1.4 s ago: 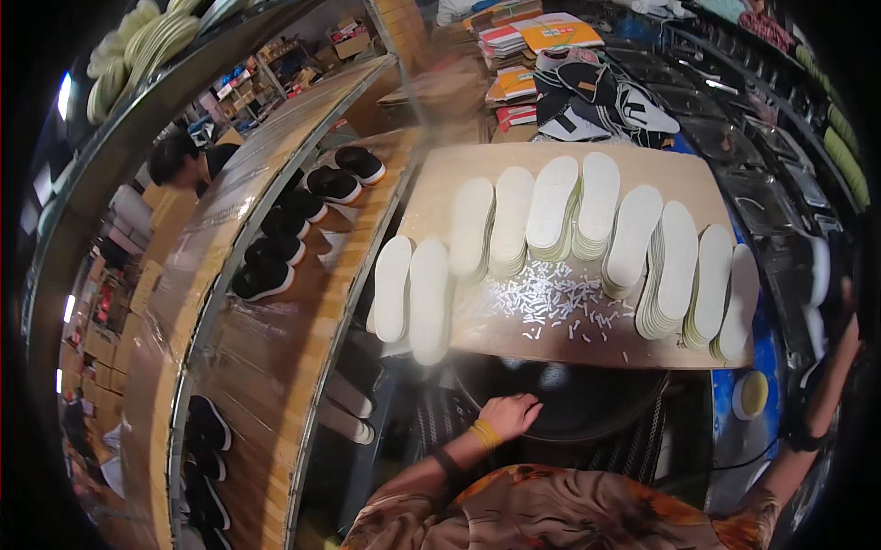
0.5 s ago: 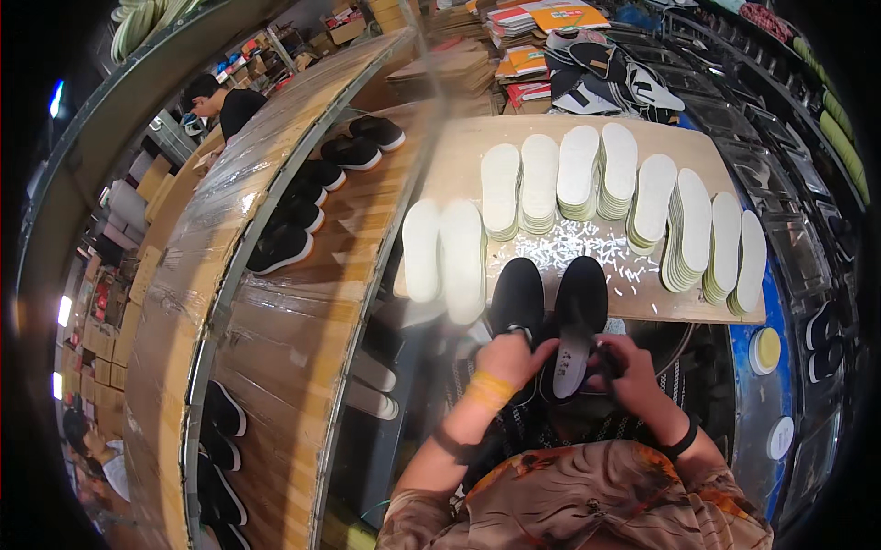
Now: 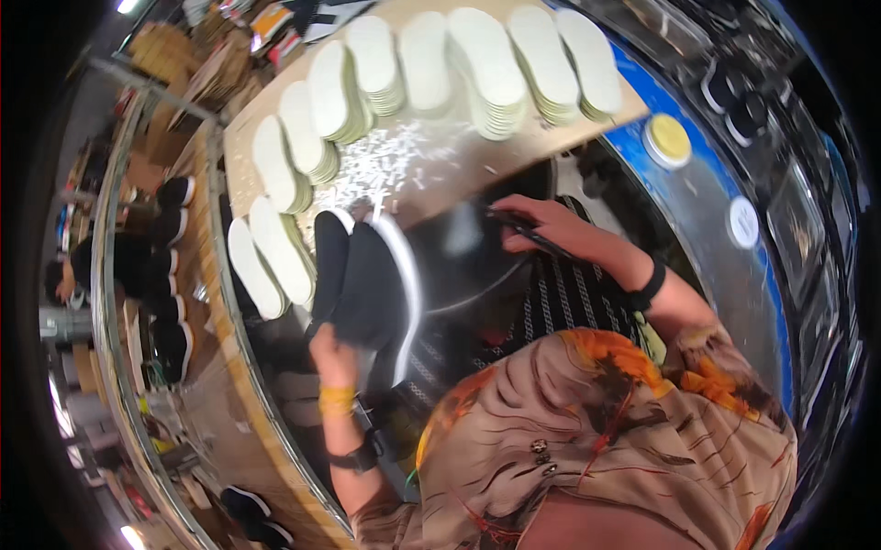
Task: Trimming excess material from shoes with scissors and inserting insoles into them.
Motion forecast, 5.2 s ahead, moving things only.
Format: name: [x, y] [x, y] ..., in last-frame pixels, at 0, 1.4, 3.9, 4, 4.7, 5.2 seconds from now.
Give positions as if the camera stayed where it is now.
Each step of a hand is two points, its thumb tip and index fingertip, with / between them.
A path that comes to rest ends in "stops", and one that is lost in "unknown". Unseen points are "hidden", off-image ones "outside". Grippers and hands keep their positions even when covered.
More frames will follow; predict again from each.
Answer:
pair of black slip-on shoes with dark soles: [362, 289] [304, 306] hidden hidden hidden hidden
pair of black slip-on shoes with dark soles: [734, 99] [734, 99] [734, 99] [734, 99] [691, 47] [646, 8]
black-handled scissors: [520, 227] [459, 290] [748, 148] [745, 120] [673, 39] [704, 10]
left hand: [346, 325]/[350, 332] [340, 322]/[345, 320] [456, 279]/[447, 282] [449, 280]/[441, 282] [446, 284]/[439, 289] [450, 281]/[447, 274]
right hand: [506, 248]/[494, 209] [482, 316]/[464, 274] [732, 156]/[735, 129] [737, 136]/[741, 108] [677, 51]/[686, 34] [683, 30]/outside

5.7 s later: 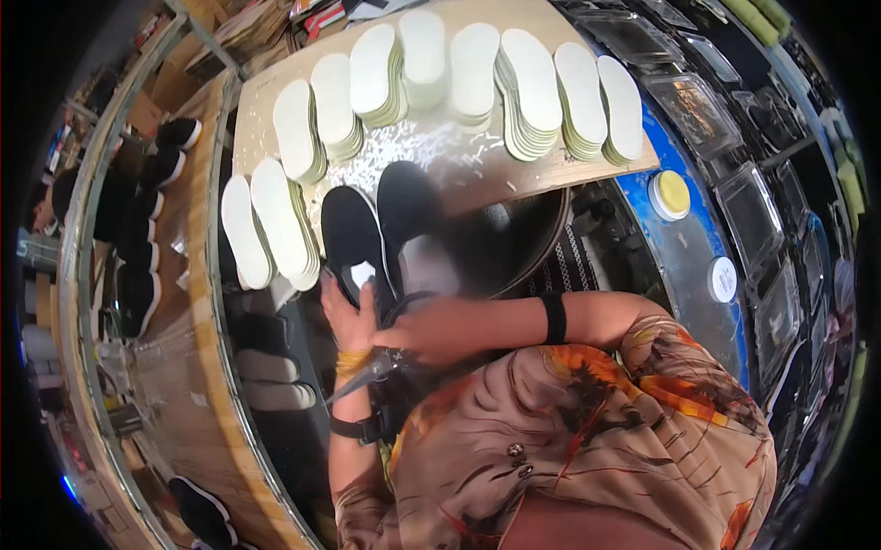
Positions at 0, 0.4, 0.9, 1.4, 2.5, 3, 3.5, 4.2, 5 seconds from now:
pair of black slip-on shoes with dark soles: [390, 241] [379, 246] [404, 245] [387, 315] [394, 314] [398, 316] [383, 296] [326, 287] [315, 316]
black-handled scissors: [379, 364] [501, 263] [535, 247] [473, 245] [506, 249] [512, 270] [514, 280] [458, 289] [446, 310]
left hand: [363, 283]/[333, 273] [424, 268]/[383, 271] [377, 282]/[368, 297] [352, 342]/[349, 326] [360, 341]/[362, 324] [354, 338]/[354, 317] [346, 327]/[342, 318] [402, 345]/[405, 329] [358, 295]/[365, 278]
right hand: [423, 353]/[377, 335] [488, 281]/[487, 245] [505, 259]/[499, 231] [490, 280]/[478, 234] [515, 286]/[507, 241] [521, 302]/[512, 268] [526, 312]/[517, 275] [480, 315]/[465, 270] [473, 334]/[450, 296]

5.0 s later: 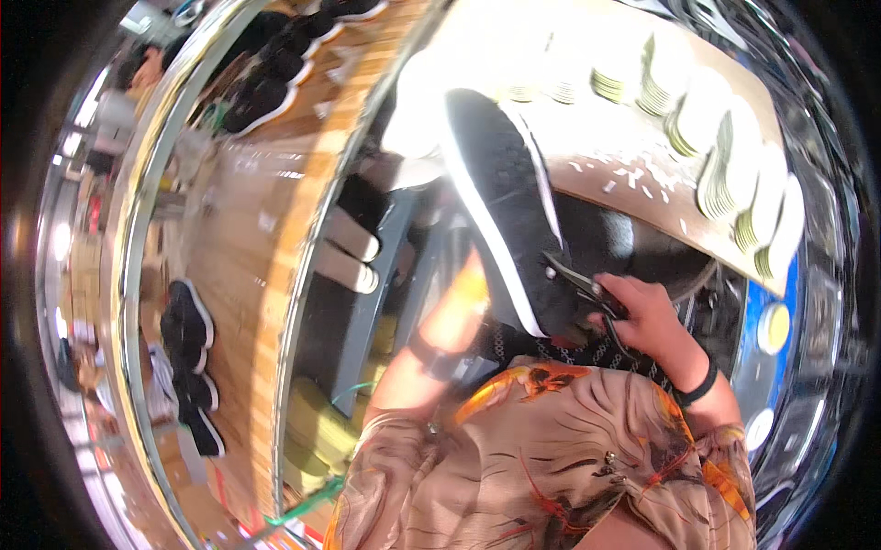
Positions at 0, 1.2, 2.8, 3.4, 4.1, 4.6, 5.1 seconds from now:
pair of black slip-on shoes with orange soles: [786, 483] [786, 483] [844, 316] [580, 207] [509, 240] [505, 246] [550, 241]
black-handled scissors: [589, 289] hidden hidden [546, 240] [637, 241] [649, 294] [648, 307]
left hand: [519, 222]/[532, 212] [514, 233]/[521, 218] [554, 245]/[556, 228] [523, 201]/[522, 205] [489, 254]/[488, 239] [474, 258]/[476, 247] [511, 245]/[499, 239]
right hand: [596, 325]/[601, 279] [642, 306]/[643, 263] unknown

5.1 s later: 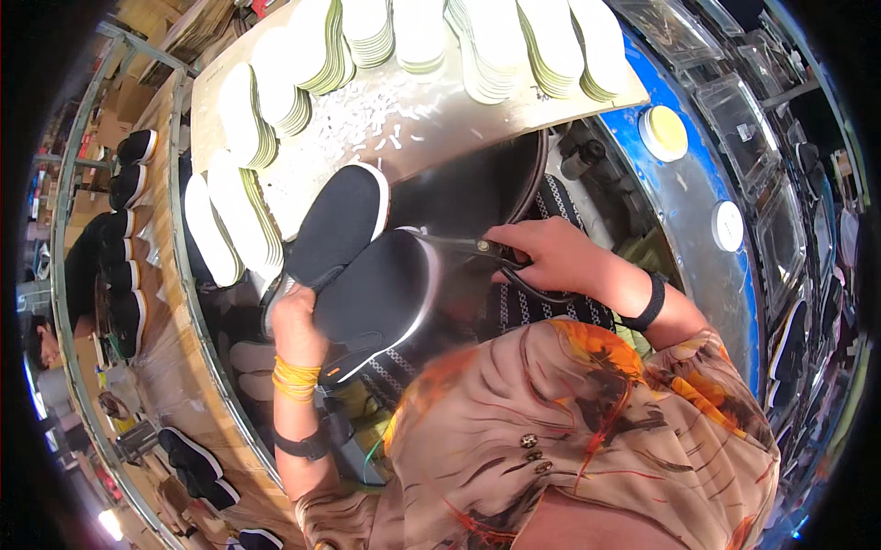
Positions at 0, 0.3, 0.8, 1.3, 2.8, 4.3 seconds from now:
pair of black slip-on shoes with orange soles: [354, 268] [358, 267] [314, 253] [298, 264] [356, 261] [356, 261]
black-handled scissors: [482, 247] [483, 238] [663, 222] [684, 207] hidden hidden
white insole with green underside: hidden hidden hidden hidden [269, 358] [255, 371]
white insole with green underside: hidden hidden hidden hidden [243, 276] [335, 217]
left hand: [327, 301]/[314, 305] [328, 296]/[325, 282] [299, 287]/[291, 260] [285, 289]/[298, 273] [298, 368]/[286, 370] [253, 446]/[254, 429]
right hand: [499, 283]/[487, 238] [501, 274]/[487, 228] [643, 208]/[655, 202] [685, 213]/[703, 203] [292, 320]/[288, 305] [451, 183]/[422, 151]

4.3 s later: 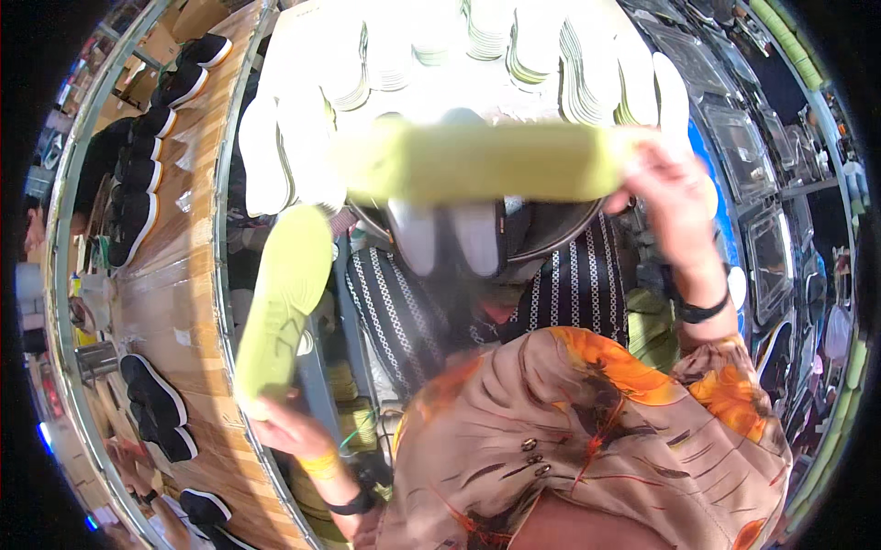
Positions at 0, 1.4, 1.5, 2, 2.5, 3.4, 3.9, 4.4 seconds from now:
pair of black slip-on shoes with orange soles: [443, 227] [444, 180] [443, 177] [428, 179] [435, 182] [439, 180] hidden hidden
white insole with green underside: [285, 305] [419, 250] [415, 241] [407, 213] [410, 207] [409, 205] hidden hidden
white insole with green underside: [489, 162] [485, 267] [484, 258] [465, 208] [472, 216] [484, 208] hidden hidden
left hand: [258, 390]/[258, 371] [418, 331]/[431, 292] [411, 310]/[424, 274] [403, 242]/[406, 230] [411, 271]/[415, 241] [487, 258]/[453, 247] unknown
right hand: [611, 173]/[594, 141] [499, 370]/[485, 352] [500, 356]/[471, 342] [488, 246]/[483, 238] [498, 261]/[485, 252] [543, 207]/[537, 187] [543, 229]/[539, 216] [557, 218]/[554, 213]

